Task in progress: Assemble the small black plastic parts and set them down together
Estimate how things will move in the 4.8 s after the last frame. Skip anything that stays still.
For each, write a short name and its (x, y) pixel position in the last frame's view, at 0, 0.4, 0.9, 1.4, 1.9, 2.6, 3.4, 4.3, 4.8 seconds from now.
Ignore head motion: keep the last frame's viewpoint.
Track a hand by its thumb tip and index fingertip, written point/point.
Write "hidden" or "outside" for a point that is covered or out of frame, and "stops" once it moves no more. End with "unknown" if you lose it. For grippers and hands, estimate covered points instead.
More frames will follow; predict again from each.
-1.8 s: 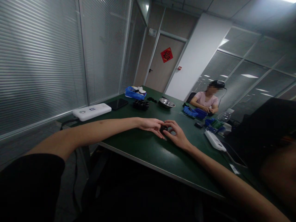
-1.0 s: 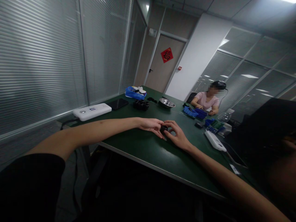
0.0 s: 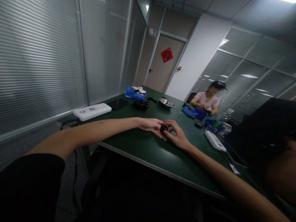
left hand: (161, 132)/(169, 129) (160, 132)/(169, 129) (161, 132)/(168, 129) (163, 134)/(170, 129) (163, 135)/(171, 129) (164, 135)/(171, 129) (163, 135)/(170, 129) (167, 134)/(171, 129) (167, 134)/(171, 129)

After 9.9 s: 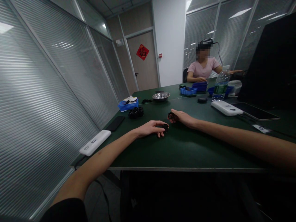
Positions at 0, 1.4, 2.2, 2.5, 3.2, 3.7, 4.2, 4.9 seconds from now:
small black plastic part: (165, 127) (165, 126) (164, 129) (165, 128) (159, 126) (136, 109) (122, 112) (126, 115)
small black plastic part: (172, 117) (174, 118) (171, 119) (167, 121) (162, 123) (137, 106) (123, 110) (127, 113)
left hand: (166, 131)/(169, 126) (166, 130)/(169, 126) (166, 134)/(167, 128) (166, 128)/(168, 128) (166, 129)/(166, 123) (142, 109)/(140, 106) (127, 112)/(124, 111) (129, 116)/(127, 113)
right hand: (170, 109)/(168, 118) (170, 110)/(173, 124) (168, 114)/(169, 121) (168, 121)/(164, 120) (167, 127)/(158, 121) (167, 128)/(158, 117) (167, 129)/(159, 122) (167, 129)/(160, 126)

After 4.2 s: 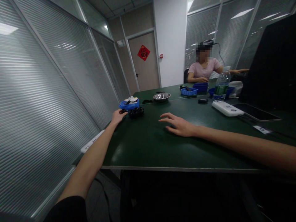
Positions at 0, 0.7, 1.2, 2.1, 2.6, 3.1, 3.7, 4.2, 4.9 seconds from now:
small black plastic part: (123, 112) (126, 115) (127, 115) hidden hidden hidden (130, 113) stops
left hand: (127, 112)/(125, 111) (129, 116)/(128, 113) (130, 117)/(128, 112) (139, 116)/(140, 109) (139, 115)/(139, 108) (128, 109)/(128, 106) (124, 114)/(127, 113) (124, 114)/(125, 113) (155, 120)/(158, 120)
right hand: (168, 129)/(159, 122) (167, 129)/(161, 126) (167, 129)/(161, 126) (167, 129)/(161, 127) (167, 129)/(161, 127) (167, 130)/(161, 127) (167, 130)/(161, 127) (167, 130)/(161, 127) (167, 123)/(163, 120)

